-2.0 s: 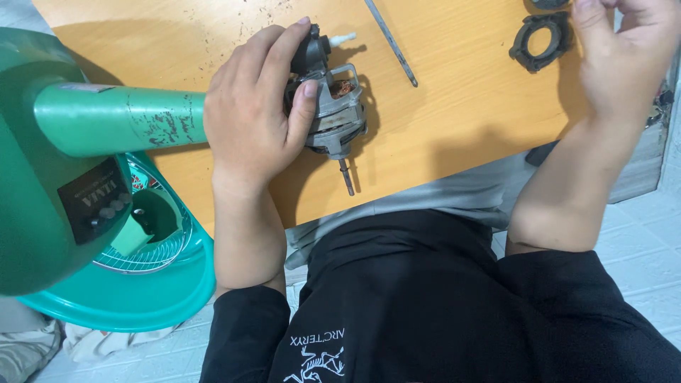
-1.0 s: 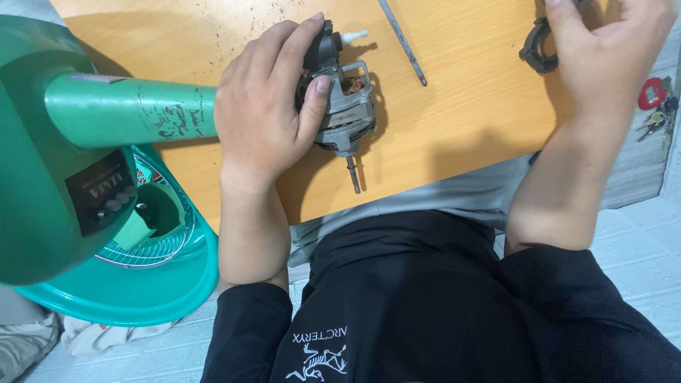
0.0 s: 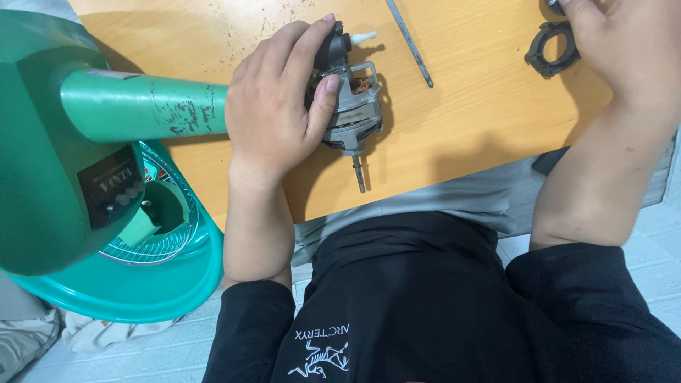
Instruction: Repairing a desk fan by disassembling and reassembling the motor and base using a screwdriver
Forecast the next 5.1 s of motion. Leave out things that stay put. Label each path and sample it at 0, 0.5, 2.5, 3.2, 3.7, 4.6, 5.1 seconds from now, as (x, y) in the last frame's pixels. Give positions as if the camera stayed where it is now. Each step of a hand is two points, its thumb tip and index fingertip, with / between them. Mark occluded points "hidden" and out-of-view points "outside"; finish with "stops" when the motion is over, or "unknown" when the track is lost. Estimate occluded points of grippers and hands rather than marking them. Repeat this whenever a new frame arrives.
green desk fan with exposed motor: (160, 107) (160, 109) (139, 113) (138, 118) (135, 114) (36, 193) outside
screwdriver with stars-and-stripes handle: (397, 15) (397, 15) (397, 15) (397, 15) (397, 15) outside outside
left hand: (336, 69)/(322, 18) (334, 69)/(321, 16) (272, 115)/(289, 55) (284, 128)/(254, 82) (251, 86)/(249, 73) (69, 98)/outside outside
right hand: outside outside (399, 1)/outside (411, 33)/(421, 34) (410, 40)/(419, 47) outside outside

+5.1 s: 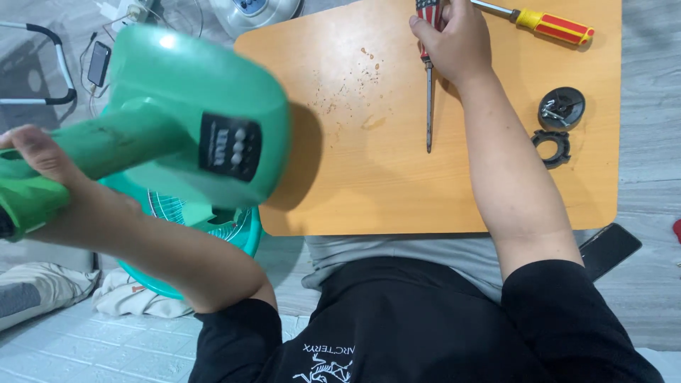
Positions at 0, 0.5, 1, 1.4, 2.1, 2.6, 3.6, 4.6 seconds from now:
green desk fan with exposed motor: (106, 144) (198, 125) (229, 112) (240, 101) (226, 101) (225, 98) (235, 82) (207, 73)
screwdriver with stars-and-stripes handle: (429, 66) (426, 58) (424, 52) (427, 44) (444, 43) (444, 43) outside (431, 17)
left hand: (28, 135)/(12, 141) (175, 93)/(109, 101) (233, 79)/(174, 71) (232, 96)/(215, 66) (239, 88)/(185, 93) (228, 79)/(177, 87) (213, 160)/(215, 23) (188, 124)/(158, 10)
right hand: (417, 18)/(426, 10) (413, 9)/outside (412, 2)/outside outside outside outside outside outside

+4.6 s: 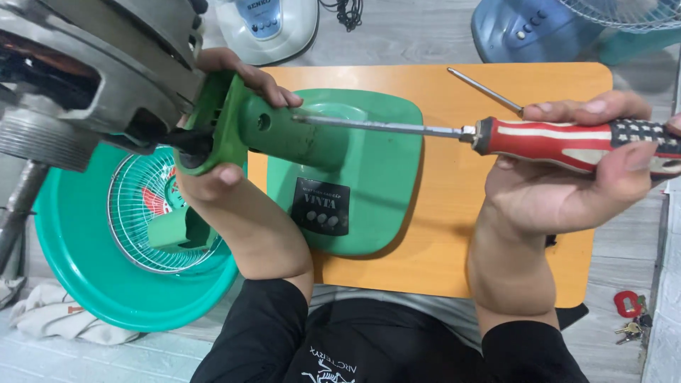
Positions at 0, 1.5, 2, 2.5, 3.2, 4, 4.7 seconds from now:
green desk fan with exposed motor: (271, 128) (282, 127) (290, 127) (290, 126) (300, 125) (305, 123) (312, 122)
screwdriver with stars-and-stripes handle: (479, 135) (465, 142) (473, 136) (475, 142) (488, 138) (489, 129) (491, 130)
left hand: (239, 170)/(241, 61) (270, 171)/(261, 68) (282, 177)/(254, 54) (286, 169)/(260, 58) (302, 166)/(298, 80) (288, 167)/(299, 69) (240, 153)/(198, 73)
right hand: (637, 151)/(616, 117) (632, 170)/(593, 123) (646, 157)/(604, 113) (651, 197)/(601, 132) (604, 198)/(621, 133) (580, 178)/(603, 131) (630, 137)/(599, 100)

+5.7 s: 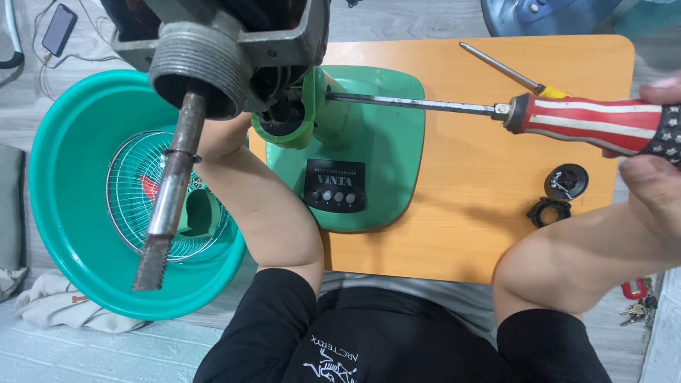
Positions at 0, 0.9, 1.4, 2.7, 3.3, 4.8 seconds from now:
screwdriver with stars-and-stripes handle: (508, 112) (505, 107) (511, 95) (503, 119) (506, 101) (513, 100)
left hand: (235, 147)/(223, 107) (211, 130)/(212, 105) (204, 89)/(211, 62) (204, 78)/(224, 57) (210, 62)/(238, 29) (251, 67)/(248, 53)
right hand: (622, 150)/(648, 87) (631, 129)/(649, 72) (667, 95)/(642, 57) (611, 162)/(670, 130) (591, 140)/(667, 80) (605, 149)/(651, 158)

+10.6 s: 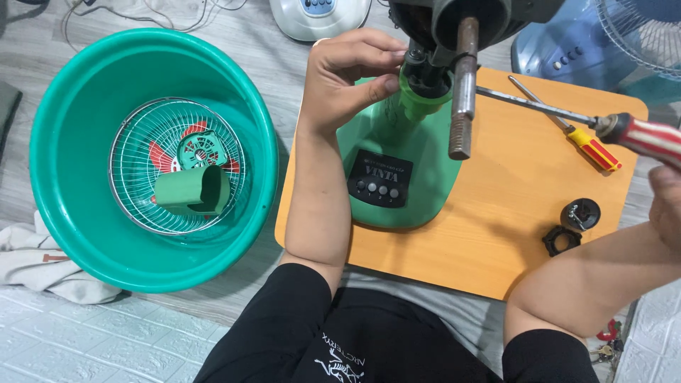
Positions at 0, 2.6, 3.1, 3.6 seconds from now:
screwdriver with stars-and-stripes handle: (601, 124) (592, 122) (579, 112) (589, 115)
left hand: (401, 89)/(398, 64) (396, 89)/(392, 59) (388, 90)/(382, 59) (393, 90)/(388, 61)
right hand: (664, 170)/(674, 142) (669, 163)/(673, 129) (662, 148)/(655, 119) outside/(652, 130)

